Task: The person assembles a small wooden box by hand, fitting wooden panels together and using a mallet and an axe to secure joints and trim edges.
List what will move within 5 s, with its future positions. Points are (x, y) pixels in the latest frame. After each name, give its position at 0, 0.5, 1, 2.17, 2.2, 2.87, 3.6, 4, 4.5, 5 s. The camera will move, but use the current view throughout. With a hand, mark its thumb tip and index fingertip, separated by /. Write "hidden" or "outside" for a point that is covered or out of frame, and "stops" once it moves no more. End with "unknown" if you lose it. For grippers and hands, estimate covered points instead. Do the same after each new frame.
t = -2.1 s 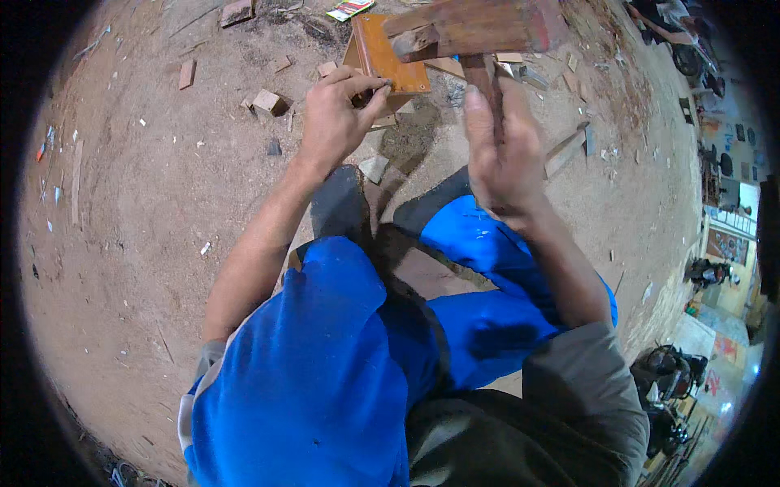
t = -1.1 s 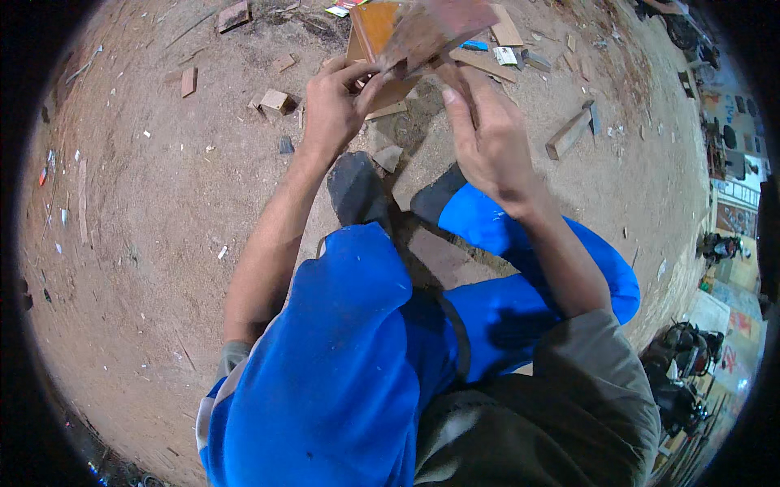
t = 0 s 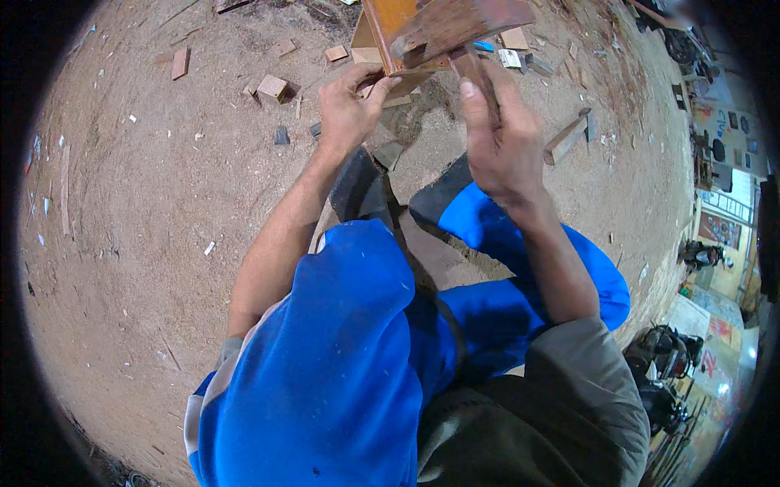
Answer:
small orange-brown wooden box: (388, 30) (395, 35) (402, 54) (401, 54) (402, 53) (405, 52) (408, 52) (410, 51) (407, 67) (409, 50)
wooden mallet: (457, 27) (474, 27) (486, 61) (426, 81) (427, 82) hidden hidden hidden (455, 26) (454, 9)
left hand: (392, 80)/(387, 70) (402, 80)/(391, 66) (393, 73)/(387, 65) (398, 71)/(387, 64) (397, 71)/(387, 65) (398, 74)/(386, 69) (395, 73)/(385, 62) (391, 72)/(376, 44) (394, 62)/(387, 53) (396, 65)/(394, 56)
right hand: (468, 91)/(477, 62) (478, 88)/(485, 61) (473, 54)/(478, 51) (452, 47)/(458, 55) (453, 47)/(458, 54) (454, 48)/(451, 53) (461, 53)/(459, 57) (476, 56)/(474, 55) (482, 68)/(478, 64) (487, 61)/(487, 41)

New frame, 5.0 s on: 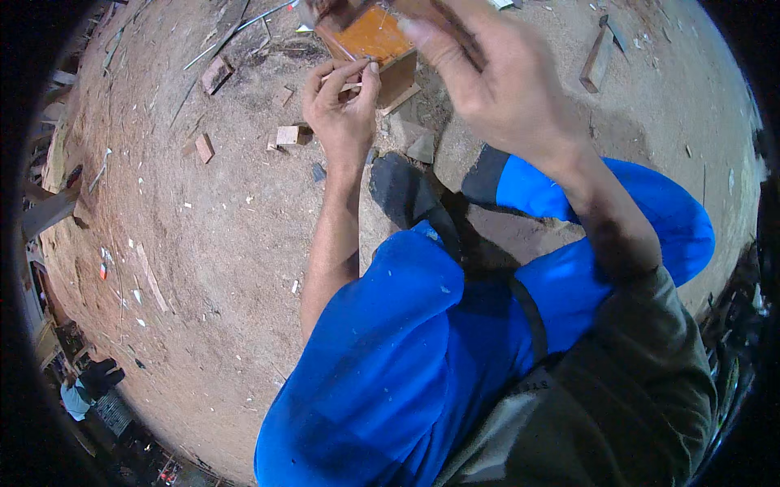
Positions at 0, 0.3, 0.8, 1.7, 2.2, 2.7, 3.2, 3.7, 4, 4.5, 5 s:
small orange-brown wooden box: (375, 51) (369, 49) (371, 50) (384, 34) (383, 31) (378, 33) (377, 33) (382, 39) (393, 43) stops
wooden mallet: (347, 10) (357, 10) (355, 20) (452, 12) (452, 1) (427, 22) (461, 23) (436, 22) (436, 9) outside outside
left hand: (373, 71)/(365, 64) (367, 69)/(360, 62) (366, 63)/(356, 54) (418, 79)/(407, 68) (421, 79)/(409, 64) (424, 79)/(413, 68) (418, 81)/(392, 61) (413, 82)/(401, 72) (409, 84)/(404, 72) (410, 81)/(408, 70) (414, 80)/(408, 68)
right hand: (414, 36)/(409, 13) (418, 34)/(411, 4) (418, 48)/(417, 22) (495, 60)/(486, 42) (487, 61)/(482, 43) (469, 76)/(466, 41) (484, 98)/(484, 79) (469, 92)/(467, 72) (477, 59)/(472, 35) (526, 33)/(522, 45) (485, 57)/(485, 33)

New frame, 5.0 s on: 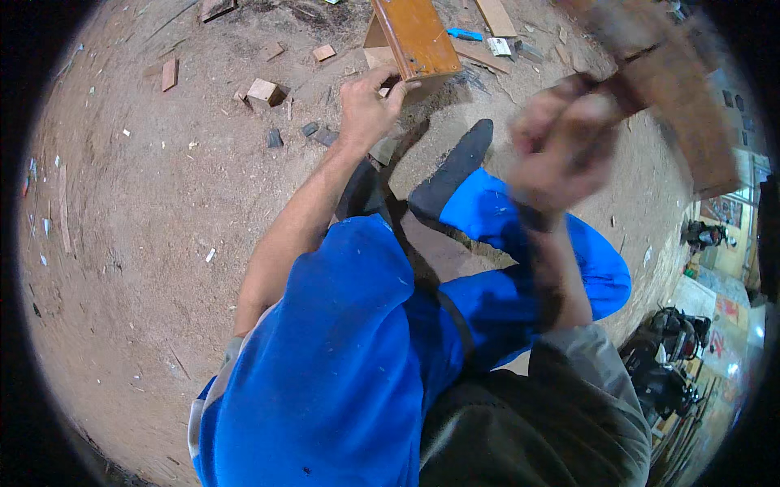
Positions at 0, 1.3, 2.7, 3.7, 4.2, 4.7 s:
small orange-brown wooden box: (413, 40) (413, 42) (403, 52) (345, 57) stops
wooden mallet: (664, 79) (528, 32) (521, 94) (494, 104) stops
left hand: (411, 84)/(409, 72) (414, 80)/(407, 69) (382, 35)/(377, 40) (299, 31)/(304, 41) (342, 69)/(341, 71) (342, 74)/(340, 70)
right hand: (540, 90)/(535, 73) (503, 89)/(493, 96) (511, 118)/(507, 121) (425, 106)/(452, 79) (353, 105)/(374, 67) (359, 115)/(375, 74)

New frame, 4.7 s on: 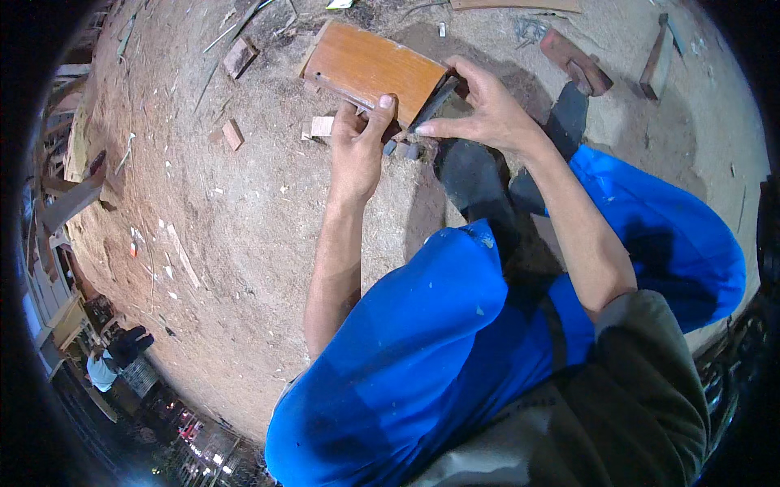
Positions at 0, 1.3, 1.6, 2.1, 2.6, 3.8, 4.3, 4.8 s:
small orange-brown wooden box: (375, 73) (418, 105) (437, 98) (419, 101) (423, 55) (439, 56) stops
left hand: (386, 96)/(385, 87) (444, 177)/(432, 161) (444, 185)/(429, 175) (433, 188)/(423, 170) (388, 178)/(380, 134) (427, 134)/(428, 119) (431, 129)/(427, 118) (431, 128)/(428, 115)
right hand: (424, 134)/(425, 76) (472, 171)/(481, 118) (478, 168)/(480, 148) (467, 174)/(471, 160) (473, 119)/(489, 113) (503, 110)/(500, 102) (510, 37)/(509, 37) (517, 36)/(516, 37)

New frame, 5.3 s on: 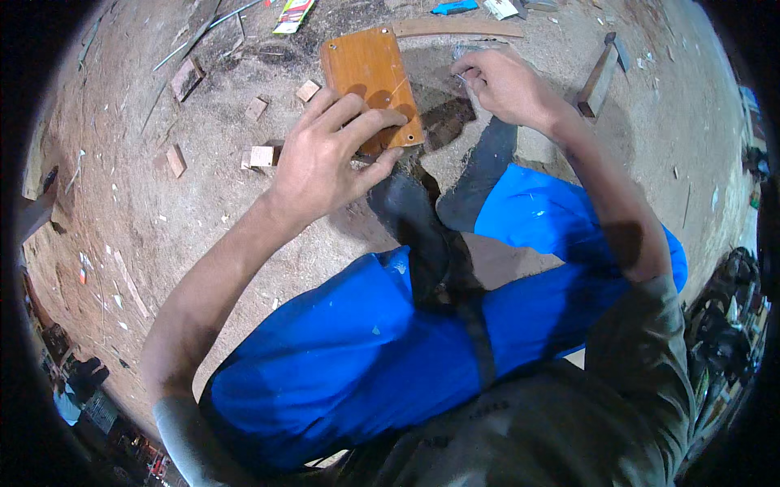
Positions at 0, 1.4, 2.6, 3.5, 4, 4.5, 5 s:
wooden mallet: (514, 87) (514, 87) (553, 106) (569, 107) (679, 169) (674, 149) (643, 94)
small metal nail: (464, 83) (417, 132) (423, 129) (425, 129) (425, 134) (420, 131) hidden
left hand: (387, 151)/(396, 120) (400, 142)/(397, 130) (411, 145)/(405, 133) (415, 144)/(404, 130) (409, 146)/(398, 130) (401, 150)/(397, 124) (402, 147)/(396, 125)
right hand: (475, 78)/(462, 68) (436, 140)/(437, 125) (576, 197)/(560, 173) (552, 179)/(545, 174) (569, 213)/(559, 193) (613, 208)/(598, 179) (591, 188)/(593, 156)

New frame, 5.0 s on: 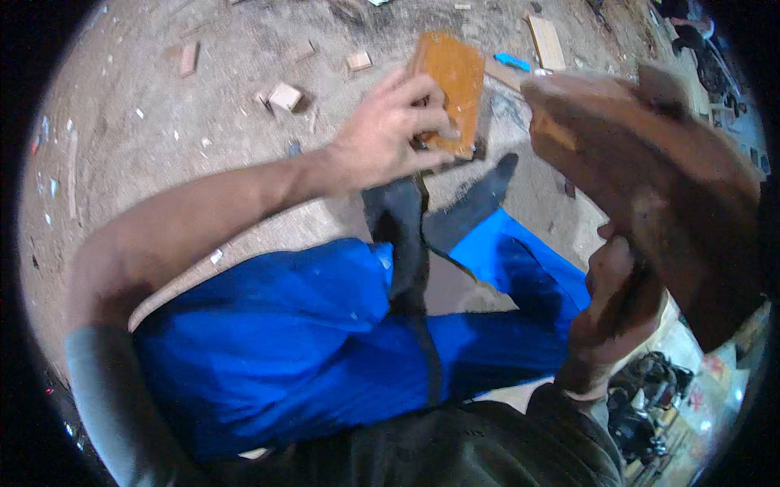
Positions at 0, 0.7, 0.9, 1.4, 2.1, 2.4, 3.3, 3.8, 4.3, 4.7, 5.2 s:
small orange-brown wooden box: (447, 94) (452, 94) (452, 93) (456, 92) (449, 98) (449, 99) (450, 99) (462, 108) (462, 114) (456, 113) (441, 102)
wooden mallet: (652, 195) (677, 219) (717, 336) (718, 337) (694, 214) (563, 178) (559, 180) (527, 164) (546, 168) (536, 170) (395, 304)
left hand: (438, 153)/(447, 133) (442, 157)/(449, 135) (442, 155)/(450, 133) (444, 151)/(451, 128) (429, 156)/(445, 135) (427, 155)/(446, 134) (418, 154)/(425, 127) (442, 146)/(477, 139) (438, 143)/(474, 140) (420, 165)/(465, 132) (411, 156)/(475, 111)
right hand: (596, 243)/(604, 222) (609, 287)/(614, 257) (616, 350)/(622, 300) (583, 323)/(597, 288) (612, 275)/(608, 260) (542, 234)/(544, 225) (529, 222)/(531, 217) (516, 209)/(514, 221) (535, 206)/(537, 213) (526, 208)/(530, 213) (426, 321)/(449, 297)

